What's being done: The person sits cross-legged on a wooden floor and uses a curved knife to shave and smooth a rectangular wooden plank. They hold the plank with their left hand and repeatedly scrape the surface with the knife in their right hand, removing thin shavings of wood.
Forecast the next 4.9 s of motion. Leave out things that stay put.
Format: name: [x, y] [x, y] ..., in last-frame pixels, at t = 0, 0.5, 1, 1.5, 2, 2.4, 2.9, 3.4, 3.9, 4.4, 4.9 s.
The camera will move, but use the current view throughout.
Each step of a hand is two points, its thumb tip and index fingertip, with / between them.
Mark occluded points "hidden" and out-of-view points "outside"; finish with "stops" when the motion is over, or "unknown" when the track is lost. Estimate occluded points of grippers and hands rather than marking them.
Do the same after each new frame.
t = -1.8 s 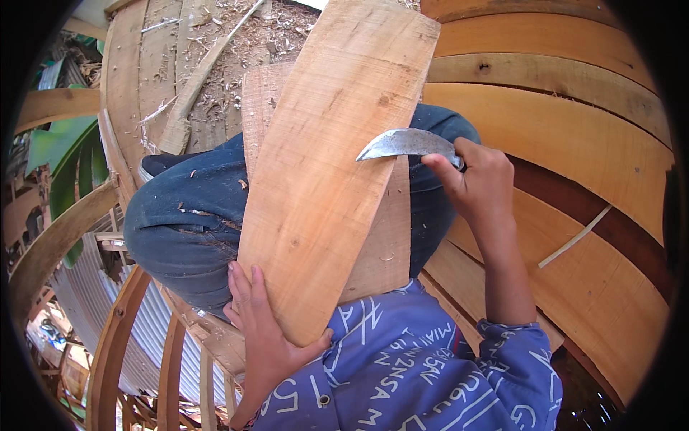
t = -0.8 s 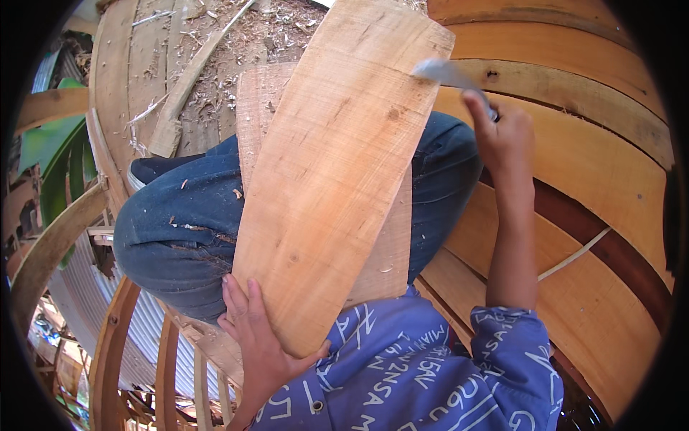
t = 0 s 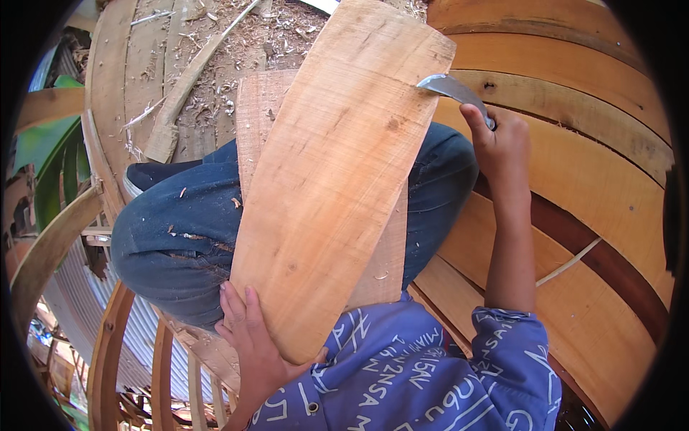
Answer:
long wooden plank: [334, 175] [336, 175] [330, 174] [335, 172] [317, 183] [302, 212] hidden [183, 277] hidden [122, 301] [223, 256]
curved knife: [456, 91] [452, 89] [448, 74] [481, 22] [424, 112] [395, 92] hidden hidden [500, 122] [469, 98] [442, 73]
left hand: [323, 351]/[248, 286] [320, 350]/[246, 289] [321, 346]/[246, 282] [324, 345]/[245, 282] [317, 344]/[243, 285] [320, 369]/[257, 315] [217, 410]/[86, 381] [150, 299]/[158, 240] [119, 394]/[114, 339] [186, 323]/[192, 290] [332, 386]/[310, 380]
right hand: [467, 93]/[492, 131] [451, 104]/[486, 144] [445, 86]/[485, 119] [487, 51]/[490, 101] [352, 178]/[366, 124] [326, 173]/[331, 109] unknown

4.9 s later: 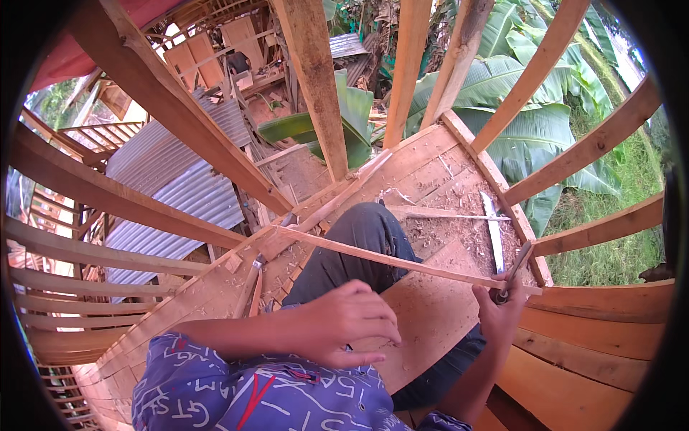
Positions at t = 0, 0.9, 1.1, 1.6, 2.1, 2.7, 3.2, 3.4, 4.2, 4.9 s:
curved knife: [516, 269] [402, 262] [402, 258] [425, 243] [435, 239] [434, 242] [428, 251] [441, 250] [432, 249] [428, 251]
left hand: [379, 342]/[403, 311] [328, 289]/[317, 279] [329, 294]/[317, 283] [328, 294]/[316, 284] [331, 294]/[317, 287] [327, 294]/[316, 283] [318, 292]/[310, 281] [322, 292]/[314, 282] [316, 290]/[312, 281] [316, 290]/[312, 282]
right hand: [474, 287]/[494, 281] [403, 280]/[415, 295] [404, 272]/[418, 288] [426, 253]/[440, 275] [435, 249]/[449, 269] [438, 268]/[443, 273] [429, 286]/[439, 279] [432, 286]/[443, 280] [434, 287]/[426, 282] [420, 287]/[434, 278]

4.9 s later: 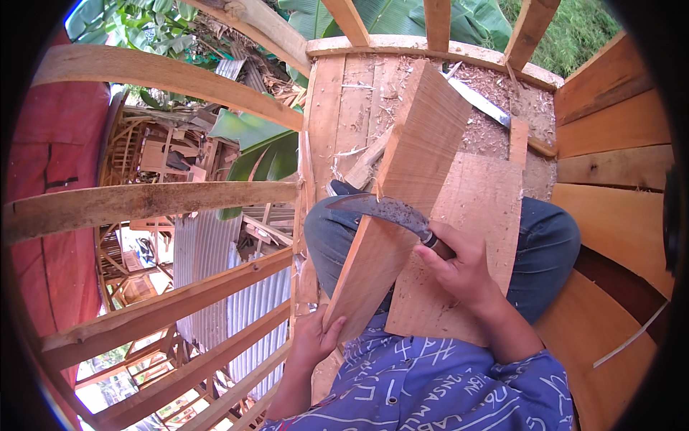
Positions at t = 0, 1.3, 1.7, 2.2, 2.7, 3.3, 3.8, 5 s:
curved knife: [393, 210] [429, 173] [608, 124] [395, 197] [513, 129] [399, 197] [475, 134] [402, 191]
right hand: [416, 251]/[425, 228] [448, 235]/[449, 218] [572, 154]/[562, 153] [432, 236]/[433, 217] [497, 201]/[498, 183] [429, 240]/[433, 217] [483, 204]/[479, 183] [427, 225]/[435, 205]

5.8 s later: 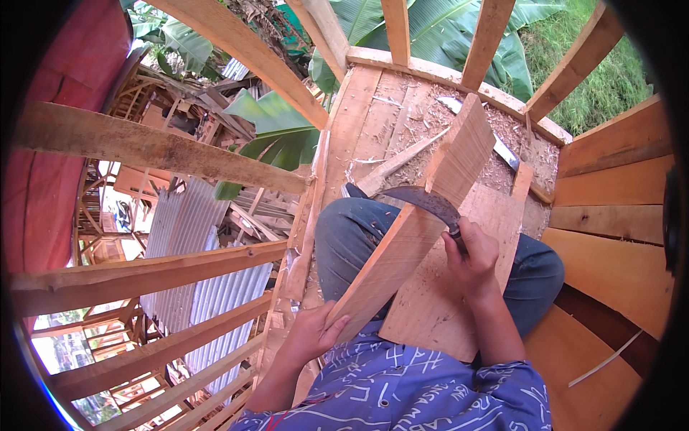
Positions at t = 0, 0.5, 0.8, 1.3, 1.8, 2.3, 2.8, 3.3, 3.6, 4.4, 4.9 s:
long wooden plank: [417, 221] [401, 219] [402, 221] [403, 220] [408, 222] [418, 221] [398, 222] [410, 219] [418, 220] [409, 221] [404, 219]
curved knife: [430, 203] [445, 199] [422, 211] [569, 153] [431, 204] [435, 204] [489, 181] [424, 208] [434, 209] [431, 217] [399, 261]
left hand: [348, 319]/[340, 312] [344, 319]/[337, 309] [347, 325]/[335, 317] [347, 328]/[336, 320] [349, 326]/[336, 322] [350, 325]/[338, 318] [345, 324]/[336, 313] [346, 325]/[334, 318] [346, 323]/[334, 317] [333, 321]/[323, 317] [331, 319]/[322, 314]
right hand: [445, 233]/[456, 217] [457, 239]/[469, 218] [438, 259]/[431, 252] [542, 186]/[527, 195] [444, 248]/[441, 255] [434, 244]/[441, 245] [461, 213]/[468, 221] [436, 251]/[438, 251] [441, 250]/[443, 248] [443, 259]/[444, 264] [435, 271]/[442, 274]

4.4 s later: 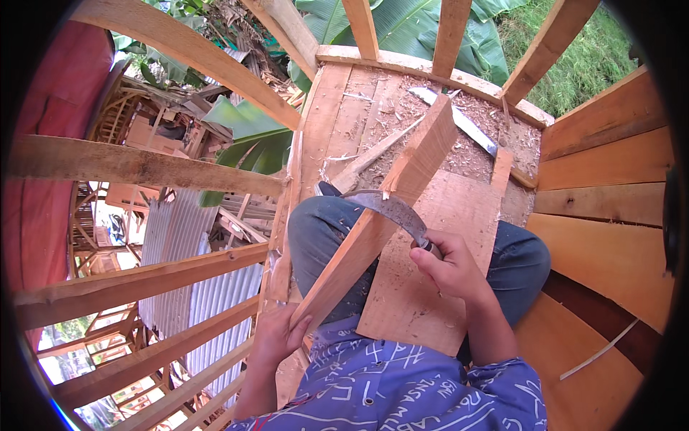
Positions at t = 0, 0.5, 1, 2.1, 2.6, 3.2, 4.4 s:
long wooden plank: [380, 215] [375, 214] [387, 217] [374, 212] [373, 213] [401, 219] [381, 211]
curved knife: [395, 210] [364, 256] [403, 212] [530, 163] [586, 159] [425, 191] [390, 202]
right hand: [410, 253]/[413, 257] [402, 265]/[411, 267] [407, 246]/[415, 243] [493, 212]/[492, 221] [547, 182]/[537, 197] [439, 219]/[442, 226] [420, 225]/[427, 232]

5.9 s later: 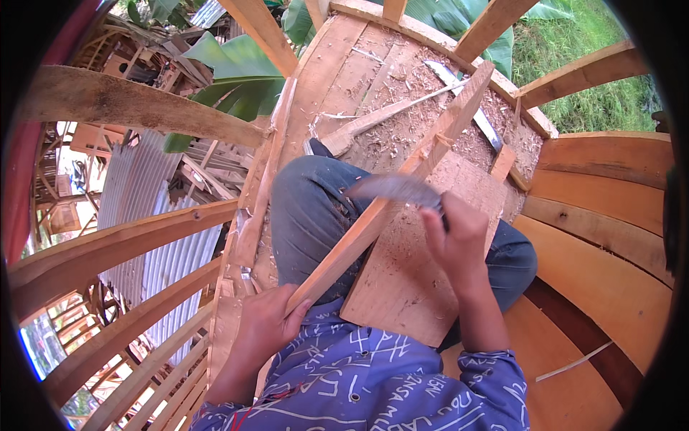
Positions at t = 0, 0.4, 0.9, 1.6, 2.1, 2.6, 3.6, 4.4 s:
long wooden plank: [401, 191] [398, 192] [385, 187] [386, 187] [386, 184] [385, 184] [383, 182] [396, 189]
curved knife: [404, 189] [438, 152] [417, 157] [431, 152] [417, 169] [423, 159] [541, 153] [431, 159]
right hand: [430, 191]/[449, 205] [430, 188]/[450, 201] [419, 203]/[434, 197] [446, 205]/[441, 190] [438, 227]/[419, 220] [444, 217]/[435, 220] [516, 211]/[505, 217] [427, 206]/[436, 198]

